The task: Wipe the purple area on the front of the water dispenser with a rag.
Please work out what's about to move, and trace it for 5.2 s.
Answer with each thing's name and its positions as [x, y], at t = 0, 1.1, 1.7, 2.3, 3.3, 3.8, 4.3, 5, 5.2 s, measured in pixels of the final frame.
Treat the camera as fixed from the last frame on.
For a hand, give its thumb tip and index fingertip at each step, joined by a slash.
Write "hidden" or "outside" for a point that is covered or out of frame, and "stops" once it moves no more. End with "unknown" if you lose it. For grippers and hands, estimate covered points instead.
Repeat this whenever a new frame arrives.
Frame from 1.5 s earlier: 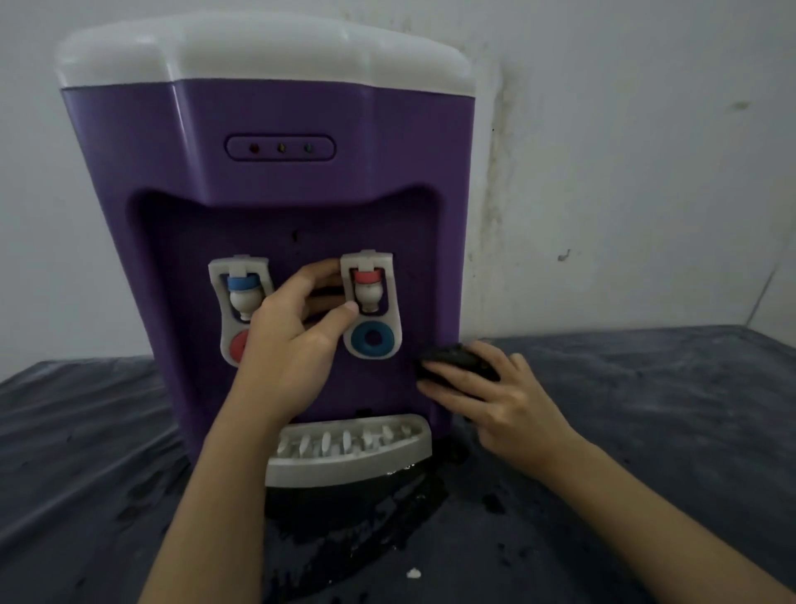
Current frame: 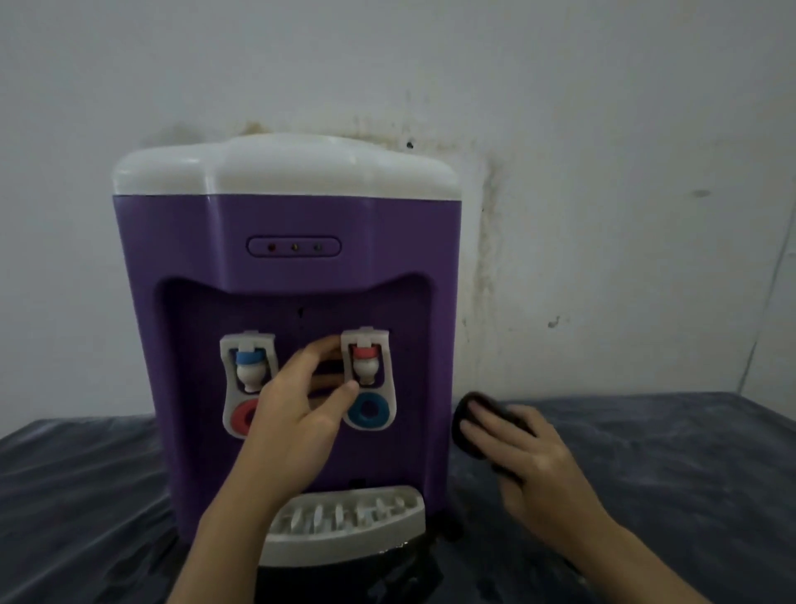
black and yellow rag: [488, 423] [467, 248] [318, 227] [231, 211] [159, 307] [24, 383] [301, 308] [122, 301] [83, 337]
left hand: [357, 379]/[363, 338] [272, 342]/[280, 301] [69, 337]/[124, 323] [40, 339]/[145, 320] outside/[35, 311] unknown
right hand: [503, 470]/[461, 423] [458, 285]/[452, 218] [320, 277]/[286, 207] [230, 258]/[210, 216] [119, 352]/[124, 340] outside/[27, 278] [307, 296]/[343, 212] [138, 337]/[117, 261] [73, 349]/[82, 259]

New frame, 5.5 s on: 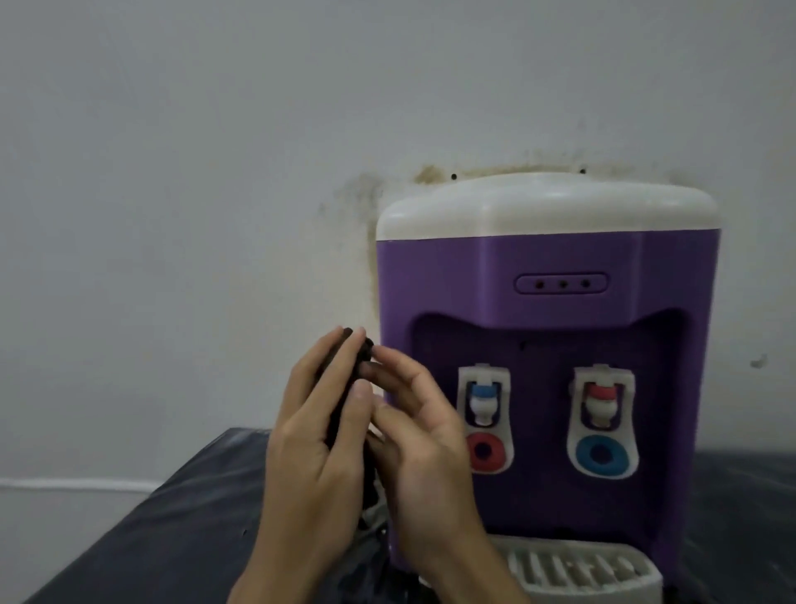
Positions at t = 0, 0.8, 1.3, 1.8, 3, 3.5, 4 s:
black and yellow rag: [348, 392] [371, 471] [364, 475] [350, 589] [343, 517] [346, 423] [334, 422]
left hand: [371, 372]/[371, 327] [382, 437]/[381, 390] [383, 438]/[380, 417] [381, 510]/[378, 521] [377, 502]/[393, 483] [376, 428]/[412, 417] [354, 417]/[380, 394]
right hand: [355, 397]/[352, 355] [491, 349]/[479, 392] [518, 343]/[505, 384] [503, 345]/[492, 390] [513, 400]/[479, 360] [504, 405]/[478, 359] [501, 407]/[479, 361]

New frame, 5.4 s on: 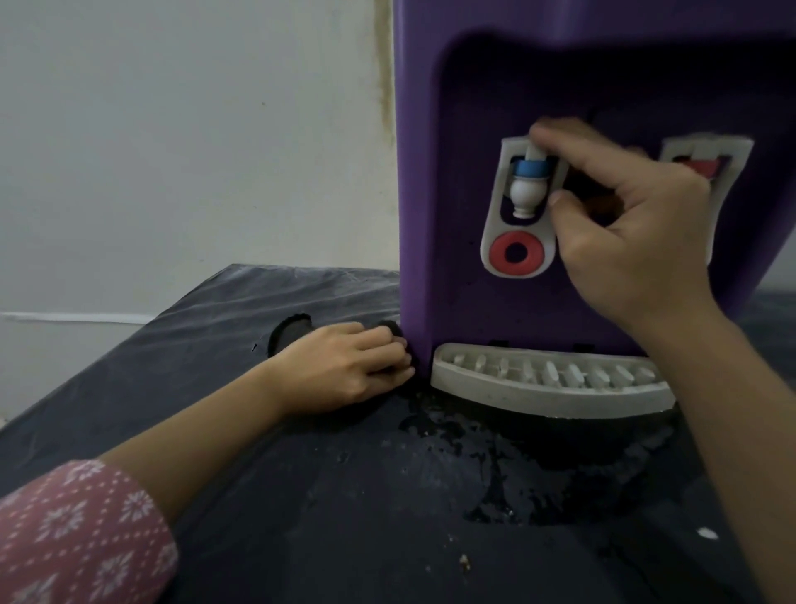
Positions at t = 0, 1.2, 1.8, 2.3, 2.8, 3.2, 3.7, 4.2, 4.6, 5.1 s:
black and yellow rag: [342, 342] [356, 262] [385, 161] [381, 214] [407, 321] [656, 352] outside outside outside [791, 226]
left hand: [398, 357]/[409, 364] [419, 266]/[441, 275] [381, 112]/[398, 66] [388, 136]/[407, 105] [414, 218]/[431, 191] [589, 261]/[772, 237] [592, 314]/[589, 339] [546, 307]/[553, 321] [517, 282]/[514, 270] [508, 269]/[507, 251]
right hand: [559, 194]/[541, 124] [559, 196]/[549, 112] [556, 200]/[547, 109] [555, 200]/[547, 114] [510, 228]/[513, 144] [582, 323]/[630, 228] outside [795, 328]/[746, 273] outside [761, 235]/[767, 157]

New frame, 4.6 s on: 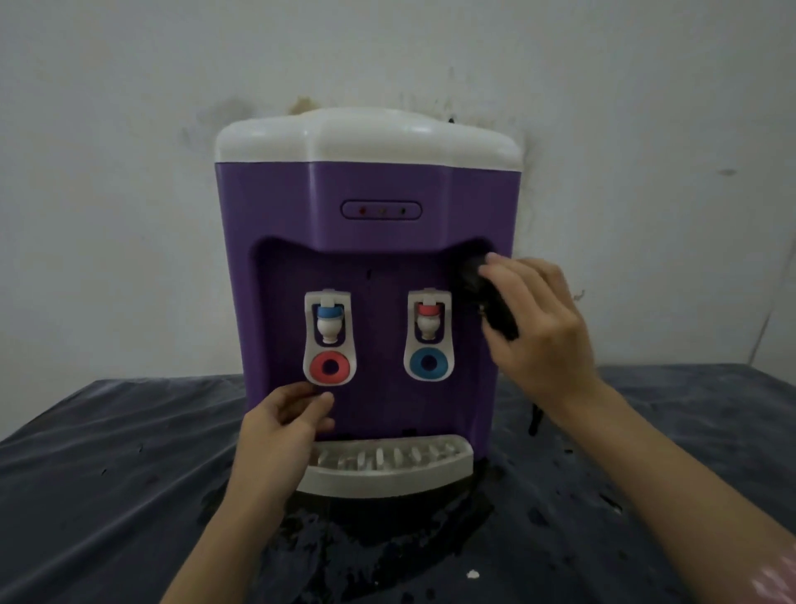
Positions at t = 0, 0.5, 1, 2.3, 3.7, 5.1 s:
black and yellow rag: [495, 301] [489, 342] [489, 376] [564, 385] [477, 326] [461, 336]
right hand: [497, 306]/[490, 269] [480, 347]/[466, 302] [472, 361]/[448, 344] [559, 328]/[538, 334] [468, 311]/[449, 286] [456, 335]/[432, 314]

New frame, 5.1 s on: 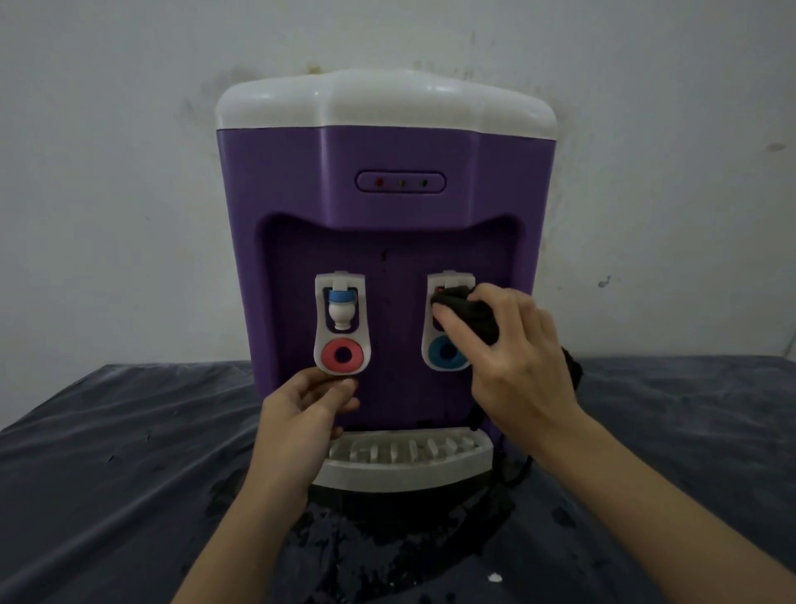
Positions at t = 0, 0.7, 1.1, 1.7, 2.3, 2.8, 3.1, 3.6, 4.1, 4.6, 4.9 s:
black and yellow rag: [485, 324] [488, 341] [493, 343] [494, 366] [550, 281] [537, 323] [550, 377] [517, 264] [521, 349] [479, 297] [417, 272]
left hand: [349, 380]/[351, 365] [346, 376]/[349, 363] [347, 378]/[350, 365] [354, 383]/[354, 368] [355, 386]/[356, 373] [334, 374]/[350, 375] [336, 371]/[353, 375] [336, 372]/[353, 372] [328, 378]/[350, 377] [341, 371]/[340, 354] [334, 368]/[334, 349]
right hand: [480, 323]/[453, 300] [482, 339]/[454, 323] [495, 344]/[468, 327] [495, 373]/[467, 355] [537, 283]/[505, 260] [497, 327]/[485, 320] [516, 372]/[499, 369] [492, 259]/[479, 245] [492, 379]/[466, 345] [505, 305]/[471, 277] [428, 285]/[416, 266]

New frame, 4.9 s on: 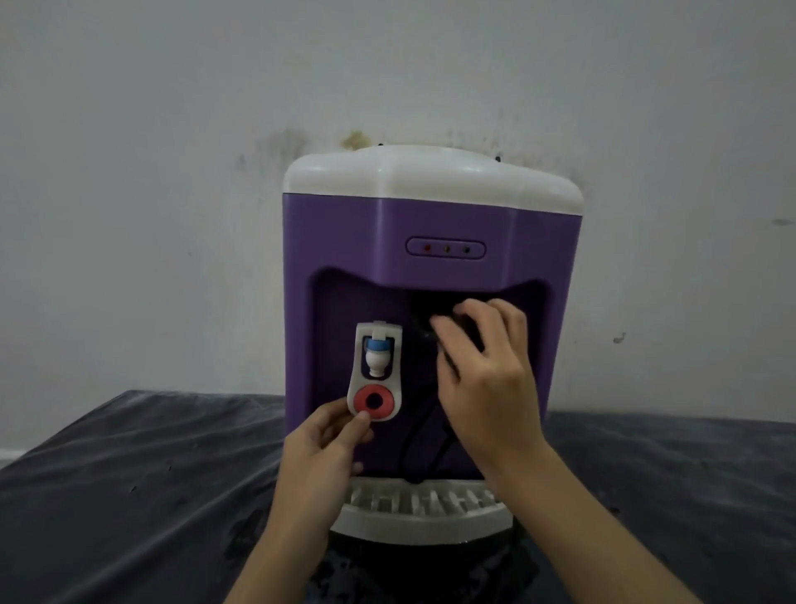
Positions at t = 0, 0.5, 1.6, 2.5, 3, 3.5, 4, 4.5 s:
black and yellow rag: [450, 326] [431, 319] [442, 403] [446, 409] [421, 411] [466, 431] [529, 415] [536, 385]
right hand: [460, 339]/[450, 321] [421, 332]/[411, 313] [418, 443]/[399, 412] [480, 436]/[434, 414] [443, 438]/[391, 435] [479, 453]/[457, 443] [503, 462]/[517, 464] [509, 430]/[517, 438]

